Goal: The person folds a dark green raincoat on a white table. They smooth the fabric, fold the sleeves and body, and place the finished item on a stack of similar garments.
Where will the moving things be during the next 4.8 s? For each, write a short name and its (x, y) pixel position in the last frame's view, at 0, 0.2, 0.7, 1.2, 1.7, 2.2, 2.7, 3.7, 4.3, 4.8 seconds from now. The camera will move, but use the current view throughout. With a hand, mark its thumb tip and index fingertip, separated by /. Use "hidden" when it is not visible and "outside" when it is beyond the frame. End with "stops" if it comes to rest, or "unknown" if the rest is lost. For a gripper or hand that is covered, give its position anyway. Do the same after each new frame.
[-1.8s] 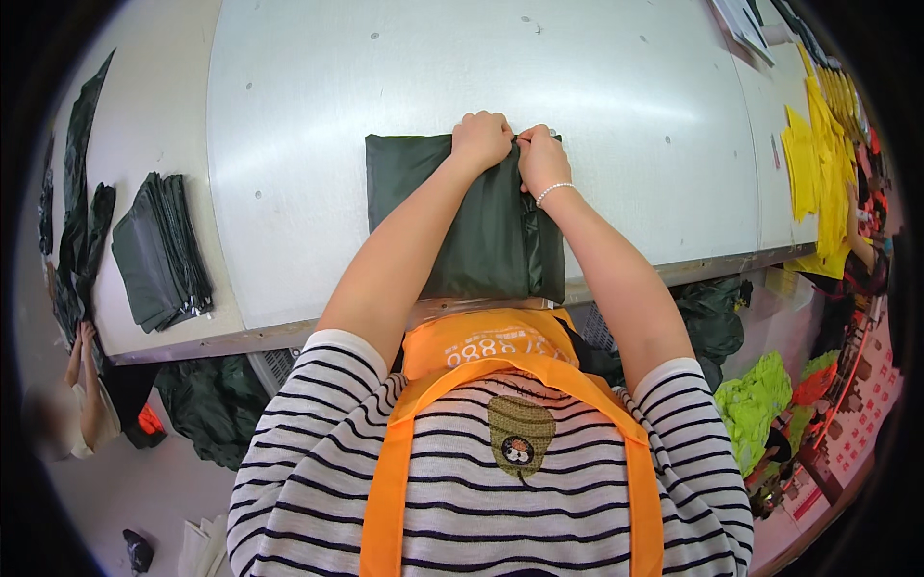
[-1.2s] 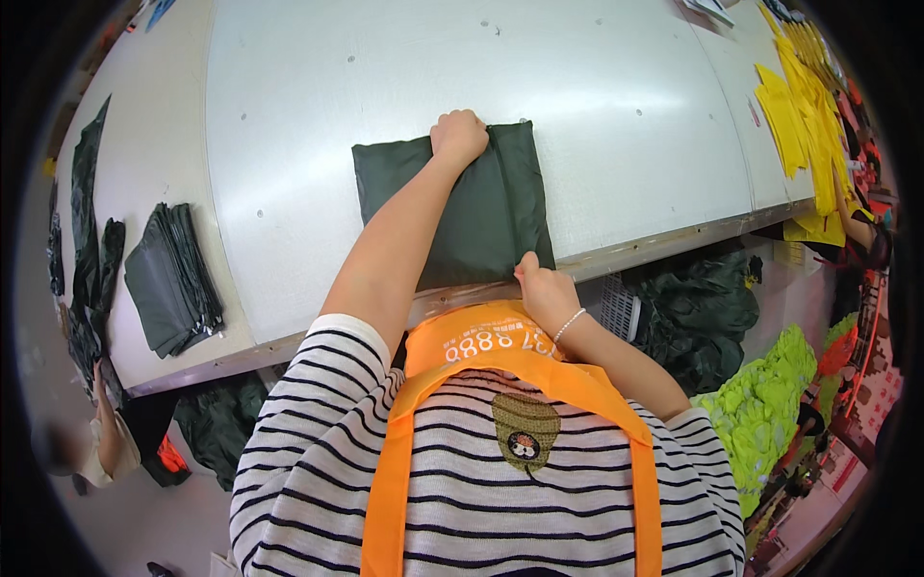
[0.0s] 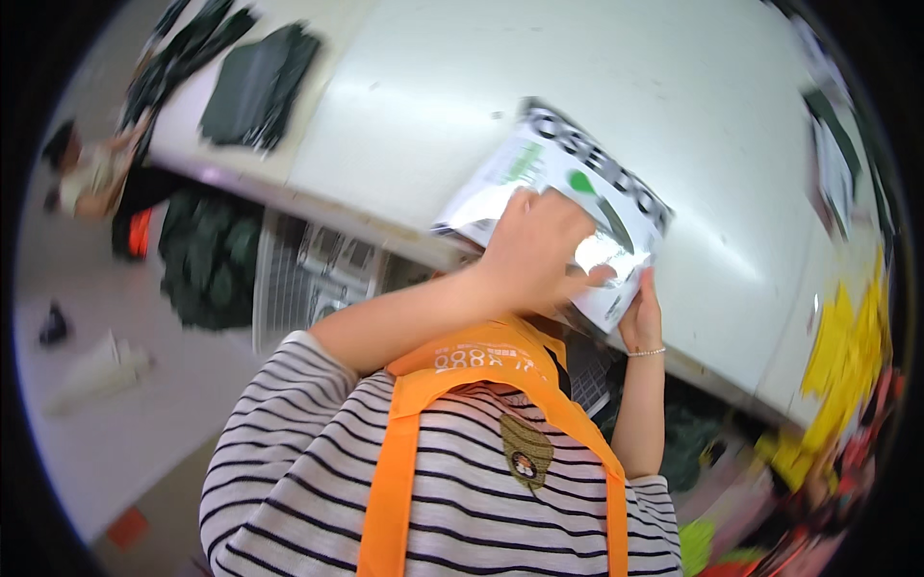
green raincoat pouch with POSEIDON label: (566, 206) (554, 207) (356, 320) (300, 274) hidden hidden hidden hidden hidden hidden
dark green hooded raincoat: hidden hidden hidden hidden (670, 454) (690, 462) (702, 472) (670, 574) (687, 532) (712, 477)
left hand: (584, 274)/(570, 230) (515, 221)/(469, 183) (347, 368)/(313, 369) (295, 345)/(291, 346) (507, 307)/(521, 290) (691, 368)/(719, 355) (686, 362)/(718, 355) (700, 511)/(704, 499) (740, 284)/(726, 236) (759, 522)/(784, 458)
right hand: (641, 269)/(623, 256) (608, 248)/(620, 244) (377, 318)/(380, 258) (360, 314)/(362, 290) (579, 376)/(578, 374) (657, 445)/(653, 452) (667, 459)/(666, 460) (665, 487)/(700, 469) (639, 557)/(636, 575) (787, 526)/(788, 526)

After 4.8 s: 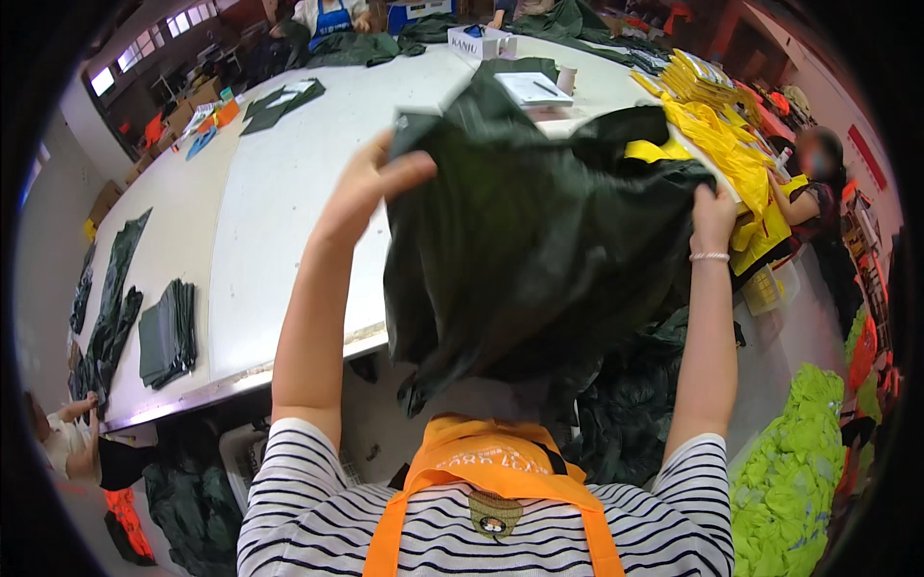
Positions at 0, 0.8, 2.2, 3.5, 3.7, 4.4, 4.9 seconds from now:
dark green hooded raincoat: (534, 245) (469, 311) (408, 163) (369, 208) (383, 208) (379, 148) (377, 148)
left hand: (426, 155)/(431, 149) (176, 310)/(169, 293) (318, 193)/(310, 200) (383, 296)/(363, 281) (415, 273)/(401, 287) (388, 198)/(395, 200) (362, 223)/(342, 212)
right hand: (693, 178)/(694, 176) (714, 228)/(719, 209) (440, 147)/(446, 148) (472, 230)/(476, 213) (436, 195)/(442, 179) (414, 263)/(420, 268) (456, 218)/(439, 206)

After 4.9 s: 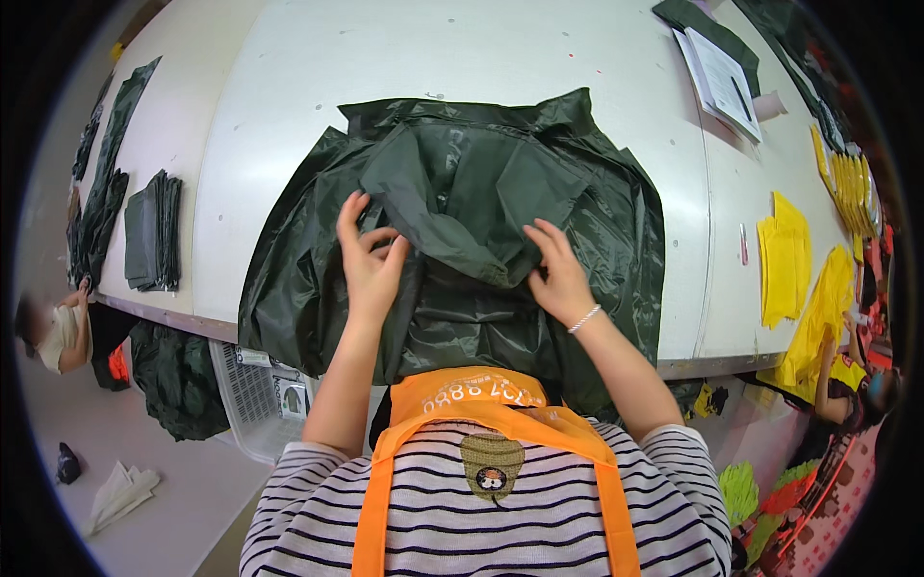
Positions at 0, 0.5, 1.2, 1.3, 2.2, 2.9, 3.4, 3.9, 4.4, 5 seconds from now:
dark green hooded raincoat: (459, 245) (450, 251) (449, 253) (449, 254) (445, 252) (439, 252) (441, 254) (485, 262) (478, 255) (452, 233)
pink thread snips: (744, 244) (744, 244) (744, 244) (744, 244) (744, 244) (744, 244) (744, 244) (744, 244) (736, 235) (466, 135)
left hand: (403, 236)/(376, 204) (413, 228)/(403, 215) (457, 215)/(446, 203) (457, 222)/(444, 207) (459, 264)/(447, 259) (386, 177)/(378, 179) (374, 173)/(355, 168) (472, 309)/(480, 268) (461, 281)/(460, 247) (439, 141)/(435, 148)
right hand: (544, 264)/(532, 237) (570, 203)/(570, 211) (563, 176)/(561, 195) (567, 171)/(566, 190) (609, 162)/(612, 169) (464, 249)/(468, 236) (465, 328)/(477, 320) (599, 220)/(599, 217) (734, 236)/(739, 234) (471, 153)/(480, 141)

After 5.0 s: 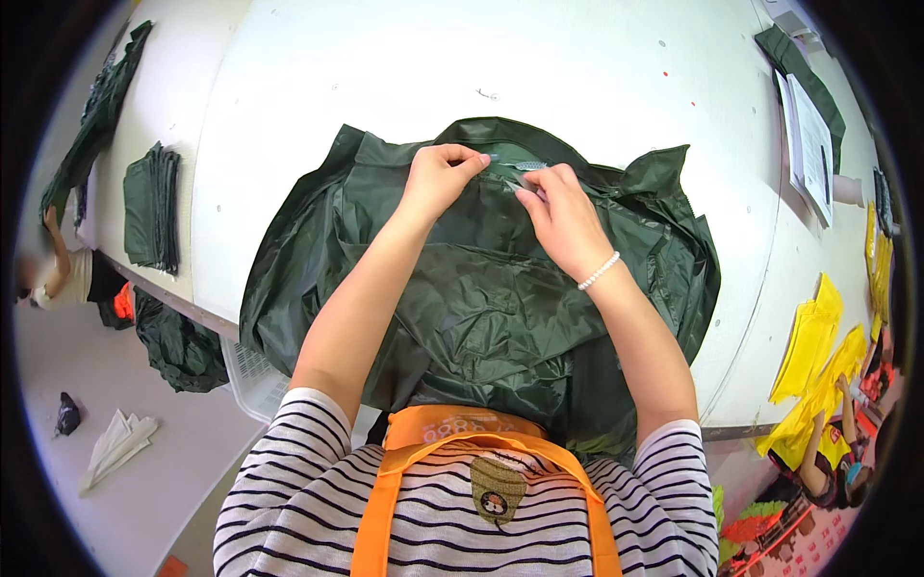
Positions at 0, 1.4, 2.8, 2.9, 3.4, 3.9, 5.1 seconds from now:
dark green hooded raincoat: (484, 281) (472, 268) (456, 274) (462, 275) (472, 265) stops
pink thread snips: (525, 188) (501, 146) (686, 214) (653, 189) (520, 158) (450, 148) (484, 145)
left hand: (485, 160)/(479, 165) (486, 139)/(487, 141) (432, 257)/(429, 240) (459, 162)/(453, 150) (436, 125)/(432, 129) (430, 124)/(425, 127) (423, 136)/(417, 128)
right hand: (525, 194)/(538, 178) (498, 159)/(504, 154) (685, 217)/(686, 206) (652, 200)/(654, 188) (507, 169)/(512, 155) (448, 159)/(455, 153) (478, 157)/(484, 141)

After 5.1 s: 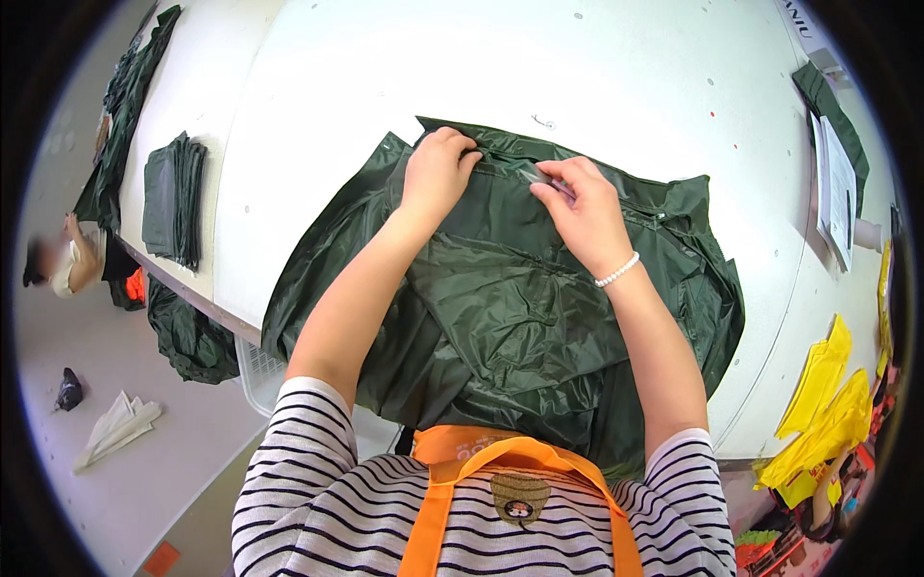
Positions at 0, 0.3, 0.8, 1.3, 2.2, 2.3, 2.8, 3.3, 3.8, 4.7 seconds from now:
dark green hooded raincoat: (502, 288) (501, 288) (501, 288) (512, 294) (528, 296) (524, 297) (519, 301) (516, 303) (511, 299) (522, 303)
pink thread snips: (549, 180) (524, 158) (500, 146) (761, 314) (758, 379) stops
left hand: (475, 156)/(470, 147) (483, 148)/(480, 145) (472, 144)/(472, 141) (413, 438)/(389, 425) (443, 275)/(442, 266) (435, 254)/(435, 244) (535, 303)/(568, 283) (526, 312)/(555, 297) (535, 315)/(554, 282) (544, 310)/(570, 268)
right hand: (536, 189)/(543, 172) (520, 167)/(526, 154) (505, 157)/(507, 147) (757, 313)/(764, 308) (623, 339)/(622, 333) (645, 316)/(638, 306) (551, 299)/(554, 293) (610, 198)/(610, 184) (606, 189)/(599, 180) (538, 377)/(551, 339)

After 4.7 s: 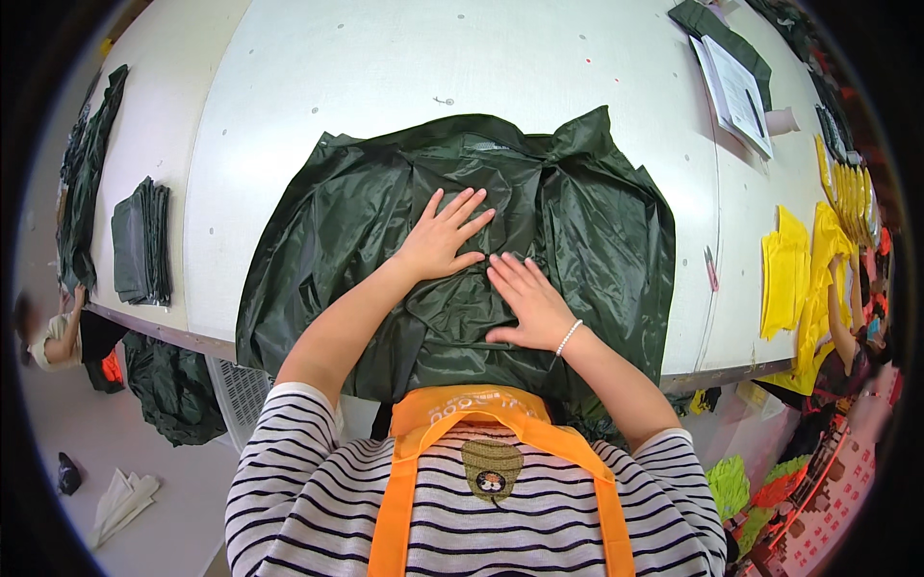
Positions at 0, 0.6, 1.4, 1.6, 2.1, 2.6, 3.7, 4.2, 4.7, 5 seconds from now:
dark green hooded raincoat: (465, 263) (458, 267) (462, 268) (462, 269) (467, 268) (467, 267) (471, 262) (466, 257) (477, 254) (481, 251)
left hand: (481, 253)/(492, 208) (462, 291)/(472, 277) (457, 247)/(461, 238) (464, 230)/(463, 217) (465, 209)/(463, 194) (466, 172)/(462, 161) (432, 132)/(433, 125) (504, 156)/(504, 122) (530, 139)/(524, 126) (541, 126)/(531, 126)
right hand: (493, 315)/(493, 274) (492, 255)/(505, 247) (476, 247)/(481, 242) (481, 220)/(487, 222) (478, 200)/(482, 196) (483, 172)/(484, 164) (482, 141)/(499, 143) (514, 124)/(517, 111) (549, 137)/(551, 129) (550, 134)/(553, 127)

